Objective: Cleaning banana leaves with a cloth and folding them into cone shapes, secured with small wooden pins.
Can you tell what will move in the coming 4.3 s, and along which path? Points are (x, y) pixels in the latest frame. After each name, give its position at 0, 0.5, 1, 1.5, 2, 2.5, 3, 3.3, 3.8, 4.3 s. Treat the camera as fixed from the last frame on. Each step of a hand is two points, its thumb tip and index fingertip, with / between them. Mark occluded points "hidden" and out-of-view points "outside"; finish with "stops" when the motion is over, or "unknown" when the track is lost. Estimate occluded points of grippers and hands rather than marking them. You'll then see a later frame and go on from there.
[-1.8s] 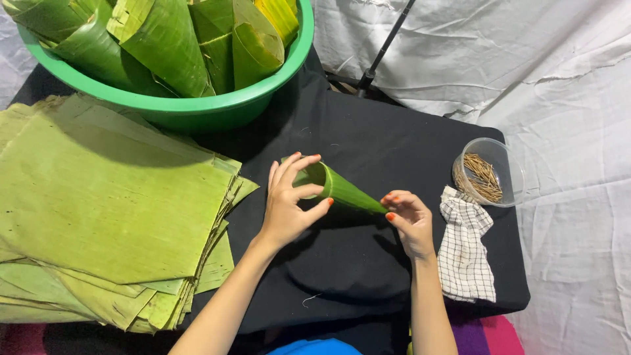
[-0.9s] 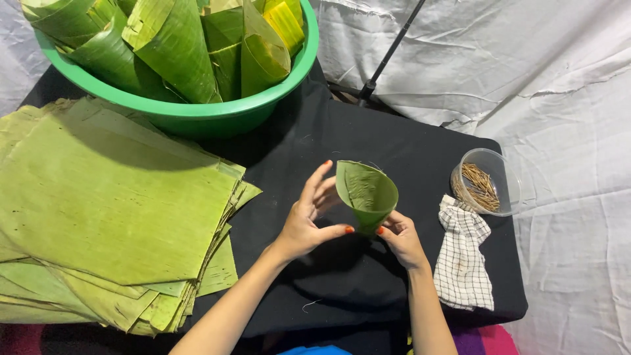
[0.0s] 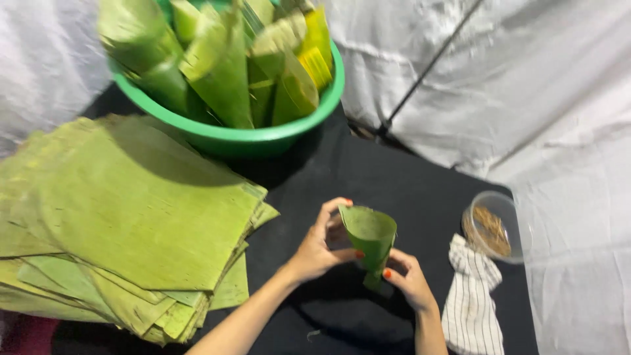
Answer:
small banana leaf cone: (371, 242) (345, 228) (242, 117) (180, 51) (186, 61) stops
banana leaf sheet with dark specks: (148, 205) (148, 205) (148, 205) (148, 205) (148, 205) (148, 205) (166, 206) (169, 207) (163, 213) (213, 215)
left hand: (359, 259)/(350, 205) (326, 256)/(317, 196) (201, 150)/(156, 61) (172, 79)/(117, 4) (175, 107)/(171, 79) (71, 204)/(45, 178) (99, 223)/(42, 197) (90, 222)/(46, 204) (61, 226)/(41, 217) (111, 212)/(101, 202)
right hand: (382, 273)/(372, 262) (344, 256)/(379, 210) (252, 164)/(275, 98) (201, 90)/(198, 26) (198, 121)/(201, 78) (253, 219)/(252, 206) (256, 234)/(260, 223) (249, 238)/(253, 244) (253, 235)/(252, 245) (304, 237)/(300, 242)

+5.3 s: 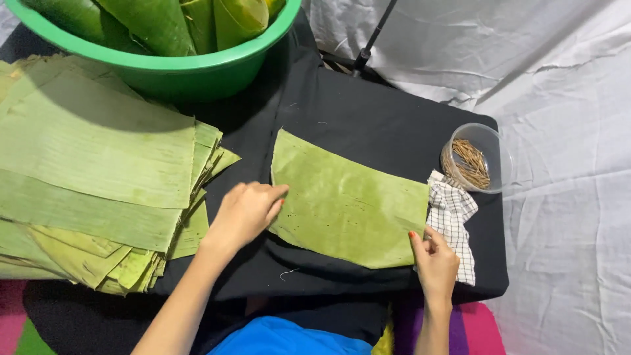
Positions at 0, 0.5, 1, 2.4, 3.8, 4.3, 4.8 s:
banana leaf sheet with dark specks: (350, 205) (345, 201) (341, 196) (336, 195) (331, 196) (341, 200) (343, 200)
white checkered cloth: (454, 219) (447, 212) (456, 226) (382, 209) (359, 203) (445, 233) (454, 243)
left hand: (278, 201)/(282, 189) (280, 196)/(288, 159) (290, 219)/(294, 159) (290, 218)/(283, 156) (289, 218)/(282, 158) (290, 187)/(285, 149) (288, 179)/(279, 136)
right hand: (412, 237)/(422, 229) (431, 231)/(458, 212) (470, 234)/(489, 219) (374, 196)/(395, 181) (348, 192)/(363, 171) (449, 236)/(453, 220) (400, 228)/(426, 215)

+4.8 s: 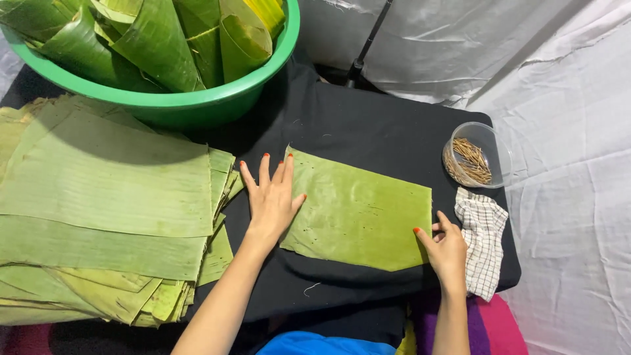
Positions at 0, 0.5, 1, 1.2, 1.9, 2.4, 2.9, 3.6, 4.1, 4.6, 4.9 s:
banana leaf sheet with dark specks: (359, 212) (369, 211) (390, 186) (382, 205) (355, 217) (356, 214) (378, 212) (353, 214) (386, 217) (359, 212) (358, 211)
white checkered cloth: (481, 242) (481, 242) (481, 242) (481, 242) (470, 236) (475, 234) (347, 223) (416, 222) (363, 225) (420, 238) (419, 223)
left hand: (303, 197)/(290, 158) (303, 188)/(281, 154) (301, 175)/(298, 166) (297, 177)/(293, 186) (290, 195)/(302, 186) (305, 228)/(303, 178) (306, 231)/(302, 183) stops
right hand: (416, 232)/(439, 217) (433, 235)/(433, 224) (454, 225)/(463, 208) (465, 218)/(470, 215) (465, 224)/(481, 206) (492, 219)/(506, 202) (328, 205)/(333, 186) (406, 204)/(411, 188) (339, 206)/(341, 186) (420, 214)/(427, 203) (415, 202)/(423, 191)

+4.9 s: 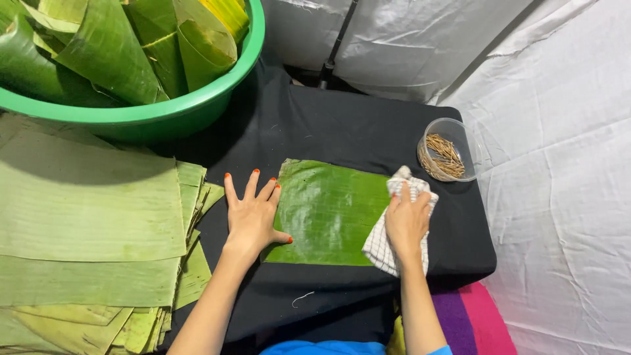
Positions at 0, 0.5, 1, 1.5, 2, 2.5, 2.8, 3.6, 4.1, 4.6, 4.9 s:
banana leaf sheet with dark specks: (340, 214) (333, 212) (358, 214) (334, 215) (313, 215) (346, 218) (347, 217) (342, 222) (344, 221) (377, 179) (347, 202)
white checkered cloth: (400, 222) (372, 217) (315, 218) (369, 223) (350, 223) (433, 243) (461, 244) (483, 256) stops
left hand: (292, 241)/(276, 190) (291, 239)/(278, 189) (290, 239)/(277, 189) (291, 239)/(276, 189) (291, 240)/(276, 190) (291, 237)/(278, 191) (284, 202)/(278, 184) (281, 203)/(282, 176) (273, 199)/(276, 171) (274, 181)/(284, 181) (273, 220)/(278, 221)
right hand: (396, 200)/(403, 188) (371, 191)/(379, 178) (300, 192)/(302, 174) (362, 193)/(369, 178) (334, 192)/(337, 175) (440, 210)/(444, 197) (461, 221)/(465, 211) (412, 203)/(417, 197) (432, 203)/(431, 198) (507, 196)/(492, 190) (423, 225)/(427, 214)

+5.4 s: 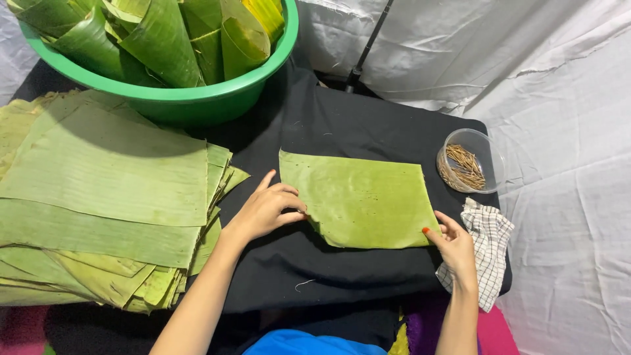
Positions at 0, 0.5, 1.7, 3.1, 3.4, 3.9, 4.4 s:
left hand: (302, 218)/(301, 215) (315, 198)/(308, 208) (326, 220)/(326, 180) (309, 181)/(311, 185) (314, 188)/(313, 196) (312, 194)/(312, 208) (313, 190)/(299, 207)
right hand: (424, 232)/(437, 214) (428, 225)/(439, 215) (427, 225)/(432, 212) (417, 225)/(448, 201) (389, 235)/(399, 213) (378, 227)/(379, 238) (412, 229)/(430, 213)

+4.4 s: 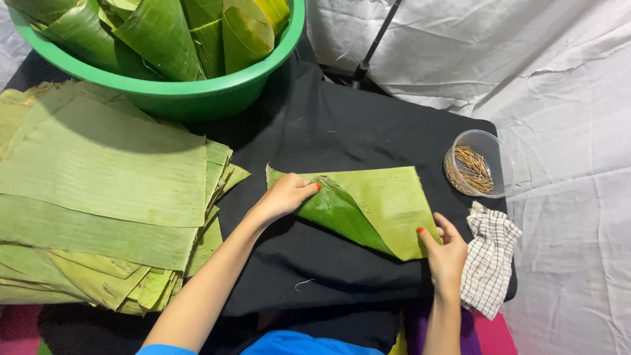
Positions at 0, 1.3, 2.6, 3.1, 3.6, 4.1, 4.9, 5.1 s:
banana leaf sheet with dark specks: (363, 210) (350, 204) (362, 184) (351, 184) (355, 183) (345, 184) (334, 189) (351, 190)
left hand: (316, 189)/(302, 206) (360, 207)/(340, 192) (336, 200)/(345, 192) (345, 187)/(335, 210) (346, 199)/(330, 209) (353, 232)/(334, 211) (352, 235)/(317, 221) (356, 225)/(350, 220)
right hand: (417, 232)/(435, 216) (361, 241)/(380, 188) (357, 233)/(373, 207) (346, 233)/(369, 205) (343, 230)/(363, 220) (337, 232)/(356, 213) (340, 241)/(352, 201) (365, 247)/(377, 209)

